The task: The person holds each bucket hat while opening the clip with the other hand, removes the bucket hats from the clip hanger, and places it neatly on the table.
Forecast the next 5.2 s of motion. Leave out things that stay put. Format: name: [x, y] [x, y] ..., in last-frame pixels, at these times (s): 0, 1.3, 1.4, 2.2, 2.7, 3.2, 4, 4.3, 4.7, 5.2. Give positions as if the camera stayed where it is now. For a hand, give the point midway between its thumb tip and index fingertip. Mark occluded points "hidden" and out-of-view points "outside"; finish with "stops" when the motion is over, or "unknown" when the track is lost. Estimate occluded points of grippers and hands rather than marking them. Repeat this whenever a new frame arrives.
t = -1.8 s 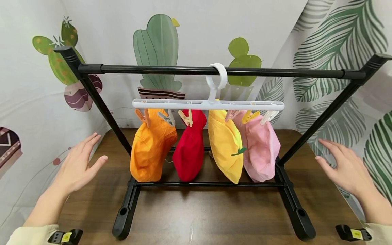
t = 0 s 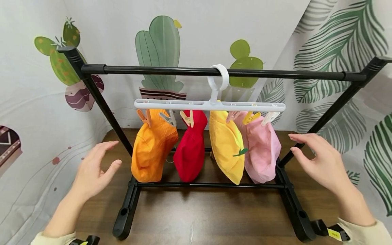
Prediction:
orange bucket hat: [153, 146] [153, 146] [153, 146] [153, 146] [152, 146] [152, 147] [150, 147] [149, 147] [147, 149] [147, 153]
left hand: [119, 152] [133, 160] [135, 160] [141, 164] [141, 167] [139, 167] [137, 168] [138, 168] [139, 168] [142, 169]
right hand: [294, 142] [258, 138] [253, 138] [229, 138] [217, 140] [198, 138] [170, 136] [162, 134] [154, 130] [150, 125]

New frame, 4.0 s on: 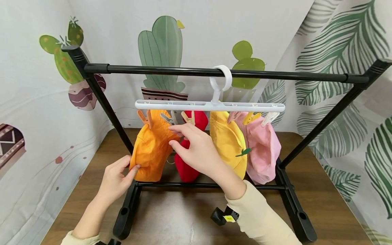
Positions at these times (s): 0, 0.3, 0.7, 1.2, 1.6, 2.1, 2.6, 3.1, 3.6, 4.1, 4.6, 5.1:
orange bucket hat: [151, 147] [150, 147] [148, 149] [148, 153] [148, 157] [149, 160] [152, 162] [149, 161] [147, 161] [144, 172] [138, 174] [125, 169]
left hand: [138, 167] [139, 167] [140, 168] [143, 169] [147, 170] [153, 172] [156, 173] [149, 171] [142, 166] [135, 161] [124, 161] [107, 160]
right hand: [171, 136] [164, 134] [156, 129] [152, 125] [149, 123] stops

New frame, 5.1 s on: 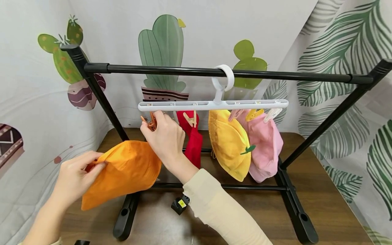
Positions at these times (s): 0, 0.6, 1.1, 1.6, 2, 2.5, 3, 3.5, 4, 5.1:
orange bucket hat: [125, 171] [111, 171] [100, 174] [89, 178] [84, 179] [85, 176] [93, 166] [99, 160] [104, 153] [115, 146]
left hand: [107, 161] [88, 164] [75, 166] [60, 167] [56, 168] [59, 163] [71, 155] [82, 146] [92, 139] [104, 128]

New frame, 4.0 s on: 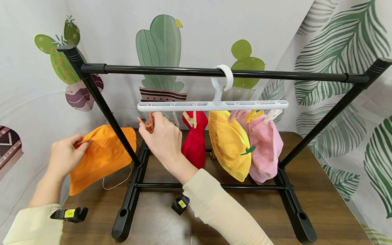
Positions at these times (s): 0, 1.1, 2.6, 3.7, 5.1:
orange bucket hat: [102, 155] [113, 148] [116, 157] stops
left hand: [89, 141] [102, 130] [101, 146] [100, 158] [102, 147]

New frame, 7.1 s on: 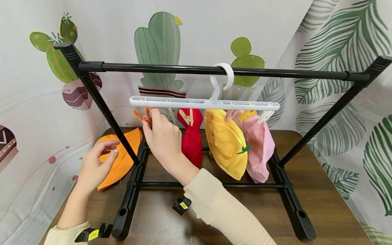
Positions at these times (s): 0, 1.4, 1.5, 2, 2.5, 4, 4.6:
red bucket hat: [192, 145] [192, 145] [192, 145] [192, 145] [192, 145] [187, 153] [185, 154]
left hand: [119, 148] [144, 151] [146, 151] [160, 152] [174, 154] [182, 157] [181, 157]
right hand: [147, 118] [165, 120] [168, 119] [184, 121] [193, 121] [191, 120] [188, 119]

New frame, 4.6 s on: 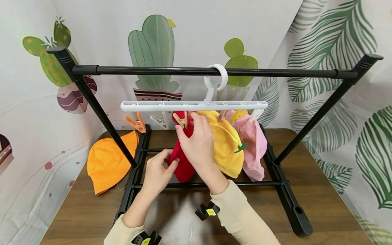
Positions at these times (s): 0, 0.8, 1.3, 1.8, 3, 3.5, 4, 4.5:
red bucket hat: [182, 154] [180, 157] [180, 157] [179, 156] [167, 168] [160, 167] [154, 168] [145, 167]
left hand: [178, 158] [179, 160] [178, 159] [177, 157] [166, 151] [157, 151] [148, 152] [136, 155]

